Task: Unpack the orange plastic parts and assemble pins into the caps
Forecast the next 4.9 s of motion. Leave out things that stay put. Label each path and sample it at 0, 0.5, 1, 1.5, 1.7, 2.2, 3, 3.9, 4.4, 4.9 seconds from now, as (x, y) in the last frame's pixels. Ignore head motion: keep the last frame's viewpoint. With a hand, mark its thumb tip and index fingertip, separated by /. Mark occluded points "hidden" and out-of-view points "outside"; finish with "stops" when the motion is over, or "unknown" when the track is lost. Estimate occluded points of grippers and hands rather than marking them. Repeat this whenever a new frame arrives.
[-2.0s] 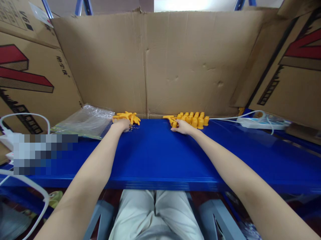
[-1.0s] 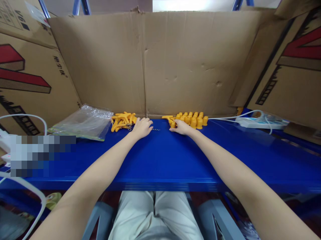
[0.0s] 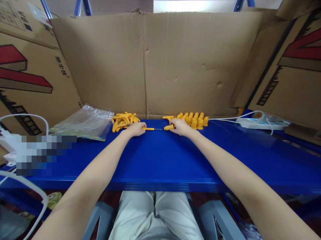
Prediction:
orange plastic cap: (169, 127) (166, 128) (167, 124) (165, 124) stops
left hand: (143, 130)/(146, 128) (146, 129)/(148, 127) (152, 125)/(150, 119) (150, 129)/(150, 124) (149, 130)/(149, 125) (149, 130)/(150, 125) (150, 129)/(151, 124) (151, 128)/(149, 124) (154, 128)/(149, 124) (154, 127)/(149, 125)
right hand: (171, 129)/(169, 127) (167, 130)/(166, 126) (168, 127)/(166, 123) (166, 127)/(164, 122) (167, 127)/(165, 120) (166, 124)/(167, 123) (167, 118)/(170, 127) (165, 125)/(164, 120) stops

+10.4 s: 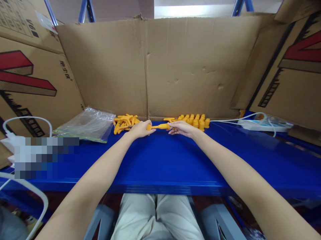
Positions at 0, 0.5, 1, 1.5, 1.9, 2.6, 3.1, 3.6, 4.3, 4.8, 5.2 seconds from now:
orange T-handle pin with metal spiral: (151, 127) (153, 123) (158, 121) (163, 120) stops
orange T-handle pin with metal spiral: hidden hidden hidden hidden hidden hidden (118, 120) (138, 114) (148, 125) (149, 124) (152, 127)
orange plastic cap: hidden hidden hidden hidden (197, 118) (185, 125) (182, 126) (182, 126) (181, 126) (179, 126) (172, 125)
left hand: (155, 130)/(151, 127) (157, 129)/(153, 116) (154, 131)/(151, 131) (154, 131)/(152, 132) (154, 132)/(151, 133) (139, 124)/(139, 124) (128, 127)/(127, 124) (139, 116)/(141, 112) (149, 126)/(147, 127) (146, 125)/(148, 123) (150, 128)/(150, 125)
right hand: (167, 124)/(166, 126) (170, 119)/(169, 117) unknown

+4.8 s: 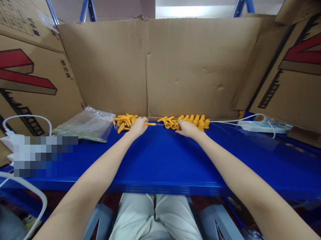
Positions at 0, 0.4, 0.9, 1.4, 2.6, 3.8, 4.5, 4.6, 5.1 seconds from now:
orange plastic cap: (179, 126) (172, 125) (170, 127) (170, 128) (164, 125) stops
left hand: (146, 125)/(148, 123) (150, 128)/(149, 125) (148, 129)/(147, 126) (149, 129)/(148, 126) (149, 130)/(149, 125) (153, 130)/(151, 127) (155, 130)/(151, 127) stops
right hand: (177, 131)/(178, 126) (172, 128)/(169, 124) (171, 129)/(166, 125) (170, 131)/(166, 126) (165, 123)/(164, 123) (169, 121)/(168, 128) (167, 123)/(166, 127) (168, 123)/(166, 124) (168, 123)/(167, 128)

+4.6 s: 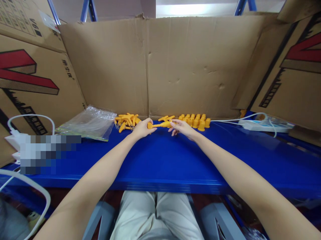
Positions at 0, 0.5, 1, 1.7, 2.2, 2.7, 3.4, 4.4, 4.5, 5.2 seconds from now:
orange T-handle pin with metal spiral: (152, 126) (153, 126) (153, 126) (153, 126) (153, 126) (153, 126) (153, 126) (161, 113) (161, 112) (156, 117)
orange plastic cap: (167, 124) (167, 125) (167, 124) (167, 125) (167, 125) (167, 125) (168, 125) (174, 116) (174, 115) (163, 123)
left hand: (156, 129)/(152, 126) (156, 129)/(153, 126) (157, 129)/(153, 126) (157, 129)/(153, 126) (157, 129)/(153, 126) (156, 130)/(153, 125) (157, 129)/(154, 124) (157, 130)/(156, 121) (156, 130)/(156, 127) (156, 132)/(156, 132)
right hand: (169, 122)/(167, 123) (169, 122)/(168, 127) (169, 123)/(167, 122) (170, 121)/(167, 126) (169, 123)/(167, 126) (169, 122)/(169, 127) (170, 120)/(169, 127) (174, 115)/(173, 115) (171, 115)/(173, 113) (163, 126)/(161, 121)

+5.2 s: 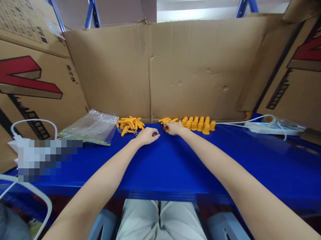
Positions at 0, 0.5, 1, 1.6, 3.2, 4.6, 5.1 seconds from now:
orange plastic cap: hidden hidden hidden (188, 127) (179, 131) stops
orange T-handle pin with metal spiral: hidden hidden hidden hidden (122, 123) (149, 129) (152, 135)
left hand: (159, 135)/(158, 136) (159, 136)/(159, 137) (159, 136)/(159, 137) (160, 136)/(159, 137) (135, 129)/(133, 124) (153, 128)/(153, 129) (150, 133)/(148, 131)
right hand: (166, 130)/(164, 124) (189, 124)/(184, 124) (192, 128)/(186, 126) (188, 129)/(185, 124) (176, 136)/(180, 136) stops

